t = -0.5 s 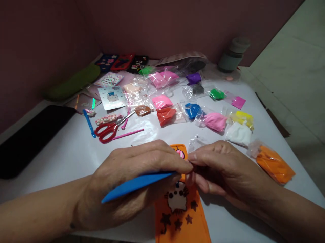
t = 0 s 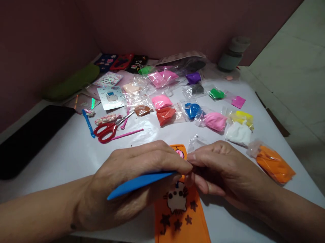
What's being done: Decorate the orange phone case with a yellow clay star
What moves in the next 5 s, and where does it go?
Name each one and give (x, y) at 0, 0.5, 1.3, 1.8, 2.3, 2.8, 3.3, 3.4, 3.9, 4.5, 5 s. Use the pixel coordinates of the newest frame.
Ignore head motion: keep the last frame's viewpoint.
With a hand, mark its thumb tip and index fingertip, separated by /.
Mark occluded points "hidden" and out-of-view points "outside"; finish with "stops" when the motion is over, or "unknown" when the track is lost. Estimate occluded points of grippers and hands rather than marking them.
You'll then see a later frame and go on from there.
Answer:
blue plastic sculpting tool: (143, 182) (139, 184) (146, 132) (151, 136) (153, 145) (154, 145) (154, 146) stops
left hand: (178, 178)/(193, 175) (178, 179)/(198, 178) (160, 141)/(165, 144) (168, 142)/(167, 144) (167, 147)/(169, 148) (168, 149)/(169, 150) (168, 147)/(169, 149) (169, 149)/(170, 150) (166, 148)/(168, 149) (168, 148)/(169, 149) (170, 151)/(171, 151)
right hand: (184, 159)/(196, 185) (185, 158)/(200, 186) (191, 147)/(184, 144) (189, 148)/(176, 149) (187, 149)/(176, 146) (190, 149)/(178, 147) (189, 148)/(179, 149) (189, 149)/(179, 149) (188, 150)/(178, 149) (188, 150)/(175, 145) (189, 150)/(175, 145)

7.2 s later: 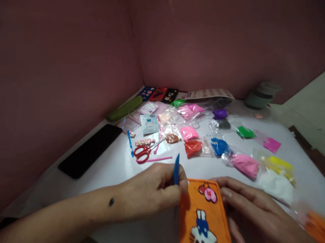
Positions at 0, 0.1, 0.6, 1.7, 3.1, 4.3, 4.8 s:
blue plastic sculpting tool: (176, 182) (175, 177) (177, 173) (183, 178) (182, 180) stops
orange decorated phone case: (204, 229) (204, 234) (199, 242) stops
left hand: (189, 190)/(184, 197) (190, 187)/(184, 192) (189, 182)/(187, 189) (192, 181)/(199, 188) (193, 184)/(198, 190) (194, 183)/(201, 189) (192, 184)/(201, 189)
right hand: (216, 188)/(204, 190) (217, 186)/(207, 190) (215, 182)/(208, 179) (213, 186)/(207, 185) stops

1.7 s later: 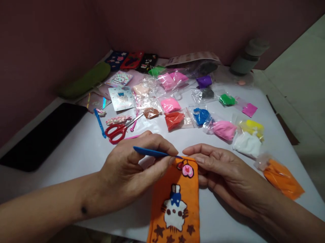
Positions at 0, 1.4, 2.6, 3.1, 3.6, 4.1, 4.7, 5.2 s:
blue plastic sculpting tool: (156, 154) (156, 156) (159, 157) (157, 157) (161, 159) (151, 154) (151, 152) (155, 157)
left hand: (167, 155)/(174, 161) (169, 158)/(174, 163) (169, 157)/(177, 161) (167, 158)/(176, 162) (173, 159)/(182, 163) (165, 157)/(176, 160) (163, 155)/(174, 161) (165, 161)/(177, 165)

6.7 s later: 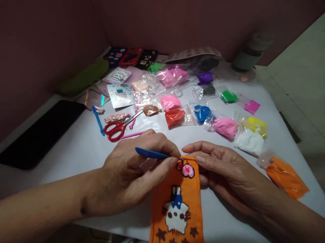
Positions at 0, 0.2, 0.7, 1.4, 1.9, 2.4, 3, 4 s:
blue plastic sculpting tool: (157, 155) (156, 155) (155, 155) (157, 155) (156, 155) (156, 155) (144, 122) (156, 138)
orange decorated phone case: (176, 212) (177, 212) (177, 211) (176, 211) (177, 212) (177, 211) (177, 203) (171, 195)
left hand: (169, 157)/(180, 163) (169, 156)/(179, 161) (169, 158)/(178, 163) (171, 156)/(183, 162) (169, 157)/(180, 163) (168, 157)/(179, 162) (152, 122)/(158, 142) (184, 159)/(177, 141)
right hand: (190, 154)/(184, 152) (191, 154)/(184, 152) (191, 154)/(185, 152) (191, 154)/(185, 152) (191, 154)/(185, 153) (191, 155)/(185, 153) (201, 148)/(191, 143) (202, 146)/(194, 140)

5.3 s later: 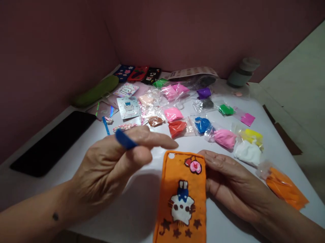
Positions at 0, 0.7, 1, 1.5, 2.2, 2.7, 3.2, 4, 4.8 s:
blue plastic sculpting tool: (130, 146) (154, 157) (156, 156) (155, 155) (155, 154) (156, 154) (154, 154) (150, 149) (155, 156)
orange decorated phone case: (182, 202) (182, 203) (182, 204) (183, 205) (185, 207) (186, 207) (186, 207) (186, 211) (182, 214)
left hand: (161, 145)/(177, 149) (179, 161)/(180, 163) (178, 163)/(180, 163) (178, 161)/(180, 162) (172, 162)/(178, 162) (174, 161)/(179, 162) (173, 162)/(178, 163) (170, 159)/(173, 162) (173, 160)/(176, 165)
right hand: (201, 155)/(195, 159) (201, 156)/(199, 162) (201, 157)/(199, 163) (202, 157)/(200, 164) (202, 160)/(201, 164) (202, 157)/(201, 164) (203, 159)/(201, 166) (202, 159)/(199, 165) (199, 161)/(196, 166)

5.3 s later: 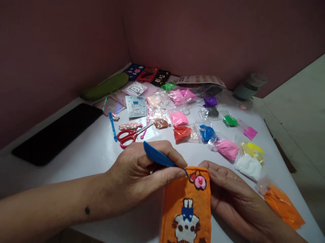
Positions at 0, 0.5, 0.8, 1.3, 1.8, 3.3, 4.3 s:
blue plastic sculpting tool: (165, 161) (166, 159) (166, 159) (166, 158) (167, 157) (168, 154) (156, 133)
orange decorated phone case: (186, 222) (186, 225) (186, 225) (187, 224) (187, 227) (187, 228) (186, 213)
left hand: (182, 168)/(185, 175) (183, 168)/(184, 172) (183, 168)/(185, 171) (183, 168)/(183, 174) (184, 169)/(186, 172) (183, 168)/(185, 173) (169, 129)/(167, 146)
right hand: (206, 168)/(201, 172) (205, 172)/(199, 177) (205, 174)/(201, 179) (204, 172)/(201, 178) (202, 172)/(201, 178) (202, 173)/(200, 181) (209, 166)/(201, 164)

